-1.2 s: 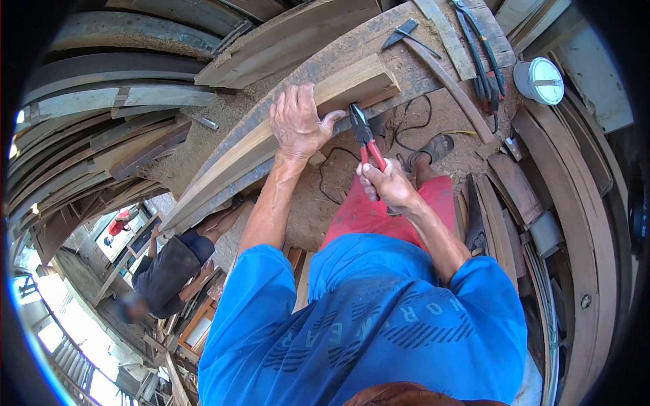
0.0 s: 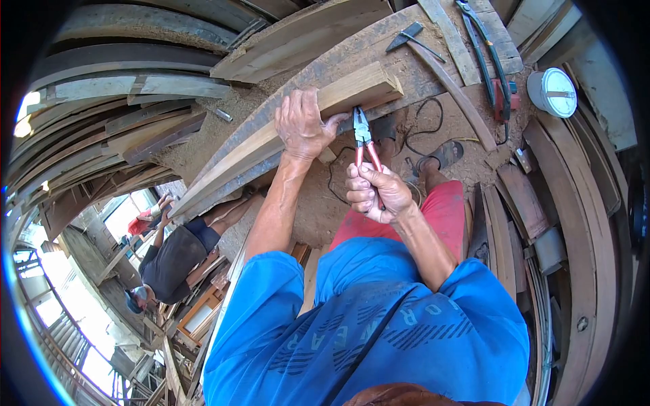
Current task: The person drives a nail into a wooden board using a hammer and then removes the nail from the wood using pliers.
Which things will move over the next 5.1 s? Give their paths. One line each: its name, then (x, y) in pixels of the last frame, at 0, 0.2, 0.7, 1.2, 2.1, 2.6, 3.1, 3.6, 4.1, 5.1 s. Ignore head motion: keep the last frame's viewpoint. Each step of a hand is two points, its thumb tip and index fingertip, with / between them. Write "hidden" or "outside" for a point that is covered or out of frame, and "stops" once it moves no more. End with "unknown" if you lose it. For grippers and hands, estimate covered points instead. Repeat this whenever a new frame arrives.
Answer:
right hand: (364, 165)/(356, 172) (369, 167)/(369, 173) (365, 166)/(359, 174) (364, 167)/(359, 173) (385, 157)/(371, 153) (366, 158)/(361, 169) (364, 163)/(358, 167) (360, 162)/(357, 168) (361, 166)/(363, 169) (360, 164)/(363, 169)

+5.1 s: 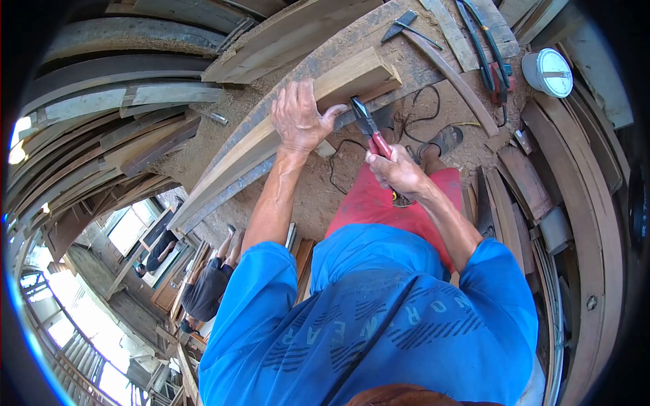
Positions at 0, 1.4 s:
red-handled pliers: (373, 133) (407, 52)
right hand: (363, 158)/(367, 162) (425, 83)/(424, 49)

